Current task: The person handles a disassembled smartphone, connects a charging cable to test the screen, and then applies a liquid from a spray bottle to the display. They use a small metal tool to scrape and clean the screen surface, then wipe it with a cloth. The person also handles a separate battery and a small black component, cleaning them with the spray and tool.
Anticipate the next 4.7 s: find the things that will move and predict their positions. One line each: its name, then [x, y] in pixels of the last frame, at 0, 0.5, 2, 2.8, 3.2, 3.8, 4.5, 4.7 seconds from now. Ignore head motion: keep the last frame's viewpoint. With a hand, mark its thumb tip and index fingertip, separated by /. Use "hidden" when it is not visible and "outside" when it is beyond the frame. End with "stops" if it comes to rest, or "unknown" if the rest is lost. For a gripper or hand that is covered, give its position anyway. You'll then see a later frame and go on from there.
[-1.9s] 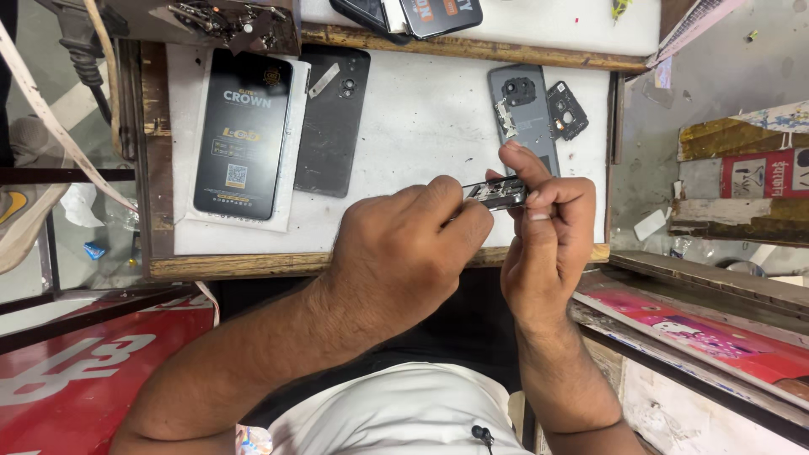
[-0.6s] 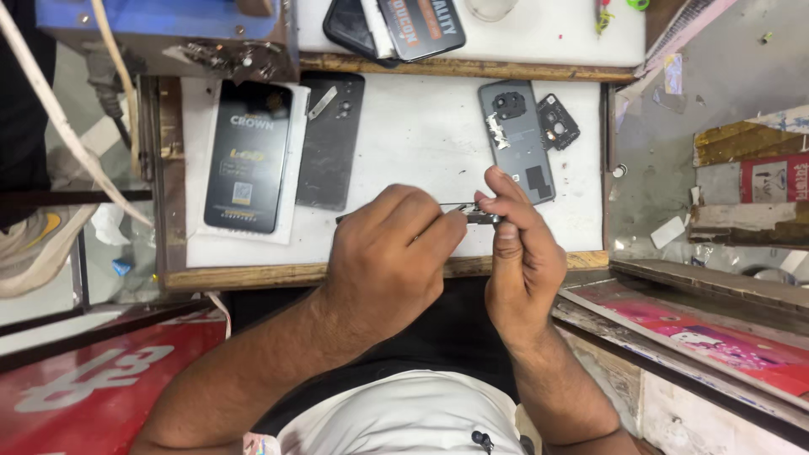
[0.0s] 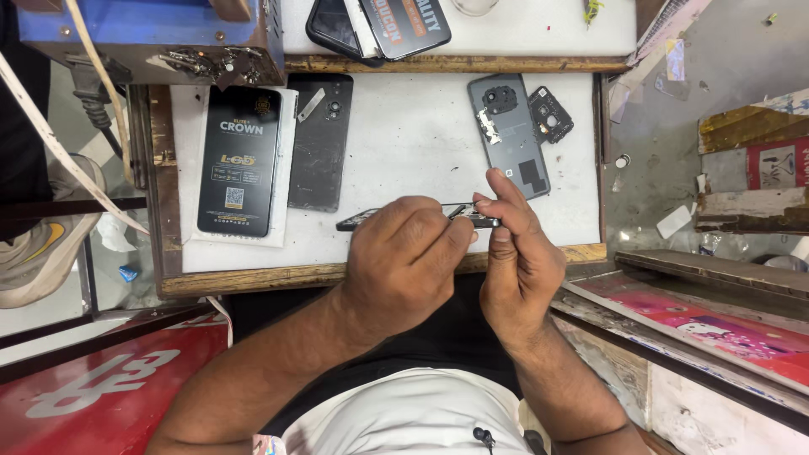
disassembled smartphone: [449, 215] [424, 210] [437, 193] [433, 198] [441, 190] [453, 202] [451, 206] [447, 212]
left hand: [456, 225]/[463, 219] [419, 221]/[405, 225] [419, 203]/[422, 204] [418, 217]/[415, 204] [416, 212]/[419, 195] [417, 223]/[428, 213] [435, 234]/[445, 225] [438, 242]/[443, 237]
right hand: [499, 224]/[482, 203] [448, 220]/[442, 176] [426, 210]/[444, 163] [420, 213]/[465, 172] [426, 219]/[468, 181] [475, 219]/[477, 193] [491, 225]/[485, 205] [503, 216]/[489, 208]

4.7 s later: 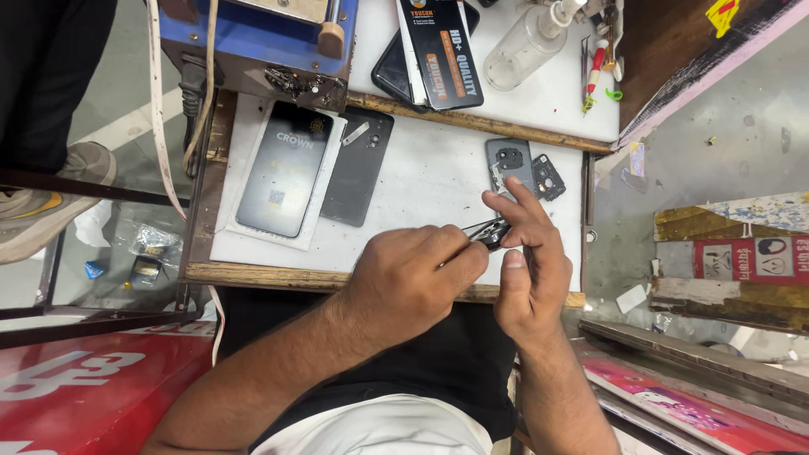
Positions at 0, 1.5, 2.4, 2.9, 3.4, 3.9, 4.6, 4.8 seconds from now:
disassembled smartphone: [475, 235] [479, 250] [507, 239] [504, 237] [501, 239] [501, 238] [495, 237] [493, 238]
orange and black screen protector pack: [439, 48] [439, 48] [439, 48] [439, 48] [439, 37] [467, 40] [450, 51] [450, 51]
left hand: [467, 257]/[474, 252] [403, 241]/[414, 233] [318, 86]/[295, 71] [412, 153]/[398, 124] [460, 113]/[455, 25] [509, 118]/[514, 28] [597, 31]/outside outside
right hand: [518, 246]/[508, 238] [518, 268]/[558, 227] [533, 258]/[558, 220] [524, 265]/[540, 247] [513, 272]/[524, 266] [517, 273]/[523, 257] [510, 277]/[513, 262] [507, 277]/[509, 263]

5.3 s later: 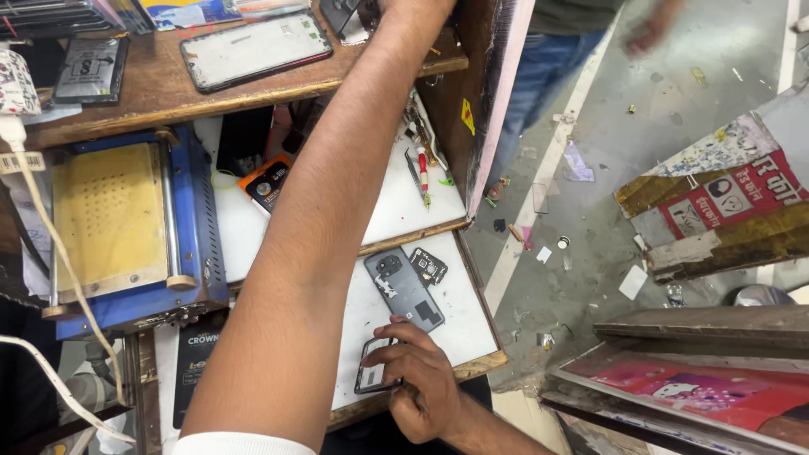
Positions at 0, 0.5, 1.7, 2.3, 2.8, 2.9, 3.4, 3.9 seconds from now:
disassembled smartphone: [375, 365] [373, 362] [354, 372] [353, 367] [340, 357] [339, 360] [332, 360] [324, 359]
thin black card with red lettering: hidden [370, 13] [347, 378] [343, 379] [340, 371] [353, 376] [337, 386] [310, 386]
left hand: [400, 37]/[388, 34] [331, 38]/[308, 26] [357, 386]/[341, 382] [352, 384]/[343, 376] [336, 379]/[324, 377] [338, 382]/[325, 376] [335, 382]/[316, 380] [305, 390]/[299, 380]
right hand: [407, 390]/[395, 382] [399, 381]/[385, 367] [368, 362]/[383, 316] [364, 365]/[371, 334] [353, 376]/[349, 346] [353, 378]/[348, 345] [356, 375]/[344, 343] [327, 382]/[333, 332]

